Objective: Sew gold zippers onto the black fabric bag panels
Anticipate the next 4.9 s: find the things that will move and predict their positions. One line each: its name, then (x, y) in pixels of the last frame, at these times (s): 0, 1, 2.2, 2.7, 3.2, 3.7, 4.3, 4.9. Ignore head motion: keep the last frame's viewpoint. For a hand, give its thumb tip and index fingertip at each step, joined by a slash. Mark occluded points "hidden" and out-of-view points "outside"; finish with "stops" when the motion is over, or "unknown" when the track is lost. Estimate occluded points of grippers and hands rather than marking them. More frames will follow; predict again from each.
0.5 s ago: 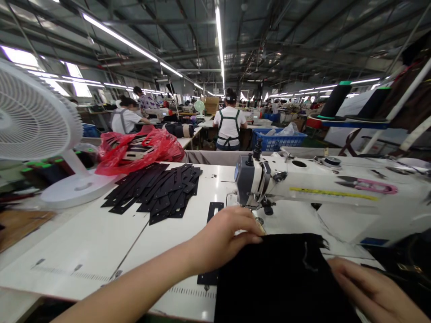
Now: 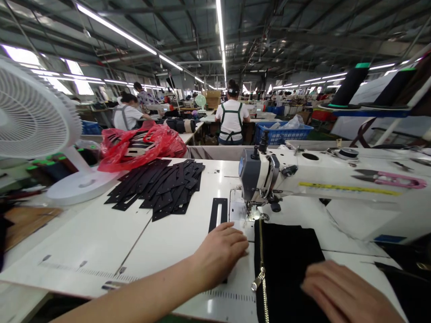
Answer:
black fabric panel with gold zipper: (291, 272) (286, 259) (287, 256) (288, 256) (283, 247) (282, 240) (280, 235) (278, 230)
black slotted zipper trim strip: (216, 235) (217, 261) (249, 254) (248, 253) (255, 246) (255, 240) (256, 236) (256, 232)
left hand: (250, 255)/(254, 245) (206, 276)/(222, 260) (246, 239)/(250, 238) (247, 238)/(248, 236) (250, 237)/(253, 233) (250, 227)/(256, 223) (251, 225)/(254, 221) (249, 223)/(253, 221)
right hand: (298, 270)/(286, 265) (263, 250)/(253, 226) (263, 252)/(250, 225) (262, 254)/(249, 225) (267, 255)/(251, 230) (267, 242)/(252, 219) (269, 241)/(252, 217) (266, 238)/(252, 217)

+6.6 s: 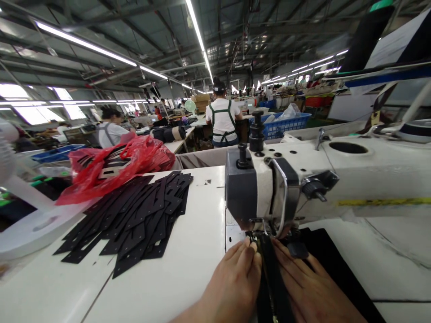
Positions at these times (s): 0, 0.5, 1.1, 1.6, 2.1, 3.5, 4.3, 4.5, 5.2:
black fabric panel with gold zipper: (313, 278) (313, 281) (324, 307) (314, 280) (311, 271) (303, 261) (303, 266) (307, 271) (301, 254)
black slotted zipper trim strip: (271, 280) (274, 286) (272, 298) (274, 284) (274, 276) (269, 264) (268, 268) (268, 271) (265, 252)
left hand: (262, 261)/(268, 257) (259, 256)/(267, 256) (255, 287)/(269, 273) (266, 302)/(267, 289) (265, 287)/(266, 279) (256, 270)/(262, 263) (257, 293)/(265, 276) (263, 301)/(267, 289) (262, 273)/(265, 271)
right hand: (292, 287)/(258, 256) (288, 276)/(261, 250) outside unknown

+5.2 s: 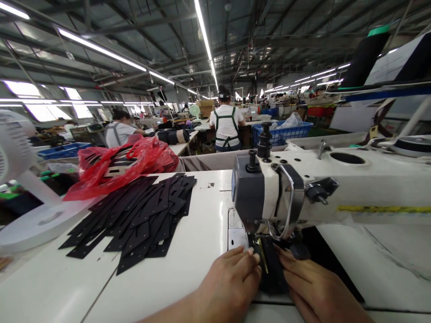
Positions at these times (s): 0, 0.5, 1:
black fabric panel with gold zipper: (302, 258) (297, 246) (294, 242)
black slotted zipper trim strip: (267, 256) (267, 245) (264, 243)
left hand: (265, 275)/(267, 274) (259, 254)/(256, 257) (258, 253)/(257, 256)
right hand: (291, 278)/(267, 268) (285, 253)/(267, 255) (282, 249)/(271, 252)

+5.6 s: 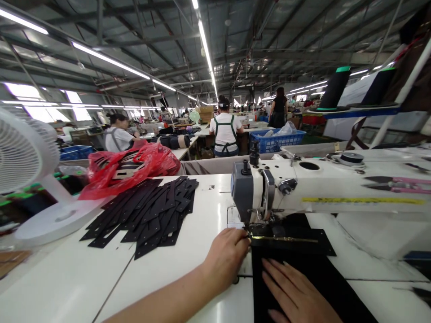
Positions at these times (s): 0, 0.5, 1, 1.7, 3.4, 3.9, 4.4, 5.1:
black fabric panel with gold zipper: (306, 278) (303, 273) (301, 266) (297, 262) (292, 270) (293, 272) (292, 271) (294, 274)
black slotted zipper trim strip: (290, 240) (292, 239) (293, 237) (289, 231) hidden (273, 264) (261, 271) (260, 273)
left hand: (247, 244)/(252, 242) (245, 238)/(247, 242) (248, 248)/(252, 245) (248, 239)/(249, 242) outside/(299, 296) (257, 243)/(259, 248) (250, 264)/(254, 273) (247, 261)/(250, 264)
right hand: (275, 297)/(265, 273) (262, 253)/(253, 243) (265, 252)/(254, 236) (264, 247)/(252, 229) (306, 249)/(298, 261) (291, 299)/(277, 283) (293, 224)/(289, 219) (290, 223)/(285, 226)

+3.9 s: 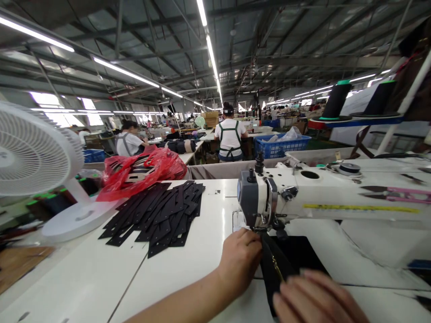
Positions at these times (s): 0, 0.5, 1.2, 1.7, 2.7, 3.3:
black slotted zipper trim strip: (276, 266) (265, 273) (264, 275) (266, 272) stops
left hand: (261, 247)/(263, 252) (254, 265)/(259, 275) (252, 263)/(254, 267) (253, 260)/(255, 266) (257, 257)/(262, 254) (256, 256)/(261, 251)
right hand: (293, 297)/(280, 282) (296, 230)/(293, 225) (293, 228)/(289, 232) (299, 230)/(294, 234) (273, 250)/(260, 242) (266, 260)/(257, 251)

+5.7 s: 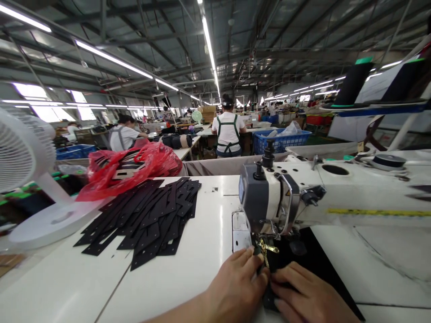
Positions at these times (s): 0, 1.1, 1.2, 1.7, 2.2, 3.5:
black fabric panel with gold zipper: (304, 265) (299, 268) (296, 265) (309, 265) (309, 268) (294, 250)
black slotted zipper trim strip: (269, 265) (269, 267) (269, 265) (269, 247) (266, 255) (262, 245)
left hand: (271, 282)/(272, 270) (267, 288)/(273, 270) (265, 286)/(274, 271) (267, 263)/(257, 261) (269, 286)/(272, 283) (258, 262)/(262, 262)
right hand: (281, 287)/(272, 282) (274, 235)/(276, 245) (274, 252)/(275, 247) (276, 245)/(278, 257) (289, 300)/(267, 287) (289, 272)/(266, 259)

